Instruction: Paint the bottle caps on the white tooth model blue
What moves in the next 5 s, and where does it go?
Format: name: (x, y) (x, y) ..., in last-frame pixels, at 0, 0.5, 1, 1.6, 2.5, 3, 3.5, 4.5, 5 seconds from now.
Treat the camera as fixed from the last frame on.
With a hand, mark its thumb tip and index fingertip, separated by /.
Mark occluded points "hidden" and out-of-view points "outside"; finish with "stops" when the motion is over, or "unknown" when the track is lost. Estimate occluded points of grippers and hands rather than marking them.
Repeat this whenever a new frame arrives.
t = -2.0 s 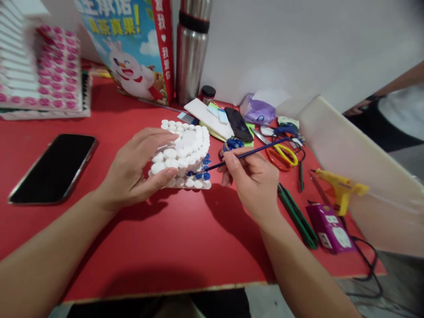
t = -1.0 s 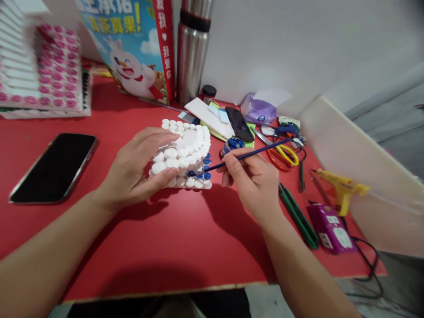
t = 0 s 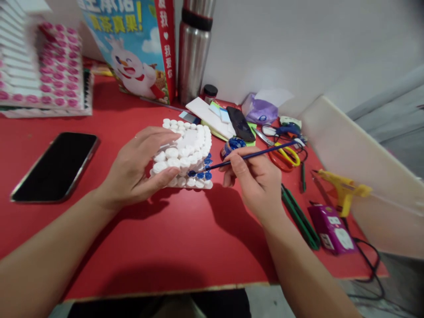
blue paintbrush: (245, 157) (241, 159) (246, 157) (242, 160) (241, 158) (245, 159) (238, 166) (234, 170) (249, 162)
right hand: (232, 155)/(227, 163) (227, 157)/(223, 167) (231, 156)/(225, 164) (227, 159)/(222, 165) (225, 158)/(222, 164) (227, 157)/(226, 165) (213, 165)/(212, 169) (205, 170)/(203, 171) (219, 160)/(222, 167)

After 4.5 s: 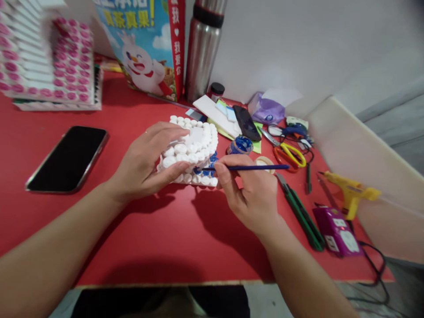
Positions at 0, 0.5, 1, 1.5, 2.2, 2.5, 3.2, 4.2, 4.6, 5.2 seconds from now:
blue paintbrush: (244, 168) (260, 160) (250, 159) (249, 164) (245, 165) (251, 160) (258, 159) (306, 150) (354, 119) (276, 165)
white bottle-cap tooth model: (190, 151) (190, 151) (189, 151) (189, 152) (190, 151) (190, 150) (191, 151) (197, 152) (204, 154) (202, 155)
left hand: (187, 164)/(195, 138) (187, 164)/(194, 137) (187, 165)/(195, 137) (187, 164)/(195, 138) (187, 164)/(195, 138) (187, 165)/(196, 138) (186, 165)/(195, 138) (194, 165)/(197, 141) (201, 163)/(199, 135) (187, 149)/(194, 134)
right hand: (215, 166)/(212, 168) (229, 157)/(231, 165) (223, 155)/(230, 163) (220, 158)/(226, 167) (218, 160)/(223, 169) (227, 157)/(231, 167) (232, 155)/(236, 164) (285, 135)/(286, 156) (337, 96)/(333, 127) (264, 159)/(258, 168)

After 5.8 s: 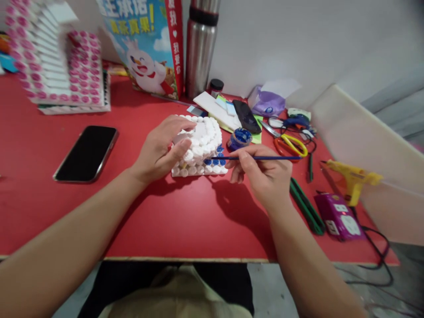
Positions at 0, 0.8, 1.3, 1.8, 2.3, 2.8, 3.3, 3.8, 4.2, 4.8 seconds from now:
blue paintbrush: (252, 158) (245, 160) (248, 159) (248, 157) (250, 159) (246, 161) (248, 159) (244, 161) (241, 163) (251, 160)
right hand: (240, 151)/(232, 158) (233, 153)/(227, 163) (236, 152)/(229, 161) (238, 151)/(230, 160) (236, 151)/(230, 162) (233, 154)/(229, 166) (237, 151)/(231, 162) (233, 153)/(228, 163) (227, 156)/(223, 164) (234, 152)/(230, 163)

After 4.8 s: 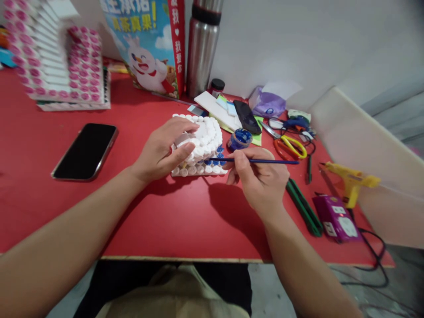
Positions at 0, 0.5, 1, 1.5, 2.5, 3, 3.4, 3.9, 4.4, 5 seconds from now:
blue paintbrush: (251, 161) (242, 164) (245, 163) (246, 162) (249, 161) (245, 162) (253, 162) (309, 139) (283, 134) (286, 134)
right hand: (235, 153)/(230, 164) (226, 157)/(222, 168) (232, 155)/(227, 166) (235, 154)/(230, 165) (233, 154)/(225, 161) (228, 157)/(222, 161) (242, 154)/(233, 163) (310, 125)/(287, 134) (278, 125)/(267, 136) (285, 123)/(271, 136)

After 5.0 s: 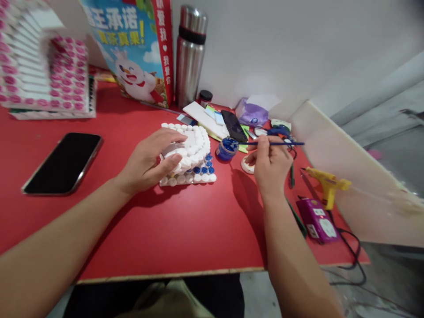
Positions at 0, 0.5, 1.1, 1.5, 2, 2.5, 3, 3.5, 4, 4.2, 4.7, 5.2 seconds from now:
blue paintbrush: (267, 143) (279, 147) (266, 143) (264, 144) (279, 145) (274, 146) (253, 166) (230, 168) (229, 168) (232, 167) (272, 141) (264, 141)
right hand: (265, 133)/(254, 144) (291, 130)/(277, 146) (261, 135)/(251, 146) (260, 135)/(249, 146) (289, 130)/(275, 144) (284, 133)/(276, 145) (249, 155)/(236, 165) (220, 163)/(212, 174) (218, 162)/(210, 170) (223, 161)/(215, 172) (272, 129)/(259, 141) (258, 132)/(249, 145)

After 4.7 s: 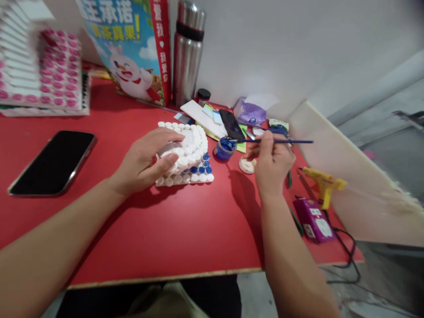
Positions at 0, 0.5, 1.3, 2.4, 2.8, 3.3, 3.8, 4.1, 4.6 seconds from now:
blue paintbrush: (270, 141) (263, 141) (282, 142) (236, 160) (231, 161) (230, 161) (233, 160) (273, 150) (264, 141)
right hand: (270, 129)/(257, 141) (256, 132)/(247, 145) (282, 128)/(266, 141) (229, 151)/(221, 161) (224, 151)/(218, 161) (223, 152)/(216, 160) (224, 151)/(217, 161) (279, 134)/(262, 148) (260, 132)/(248, 147)

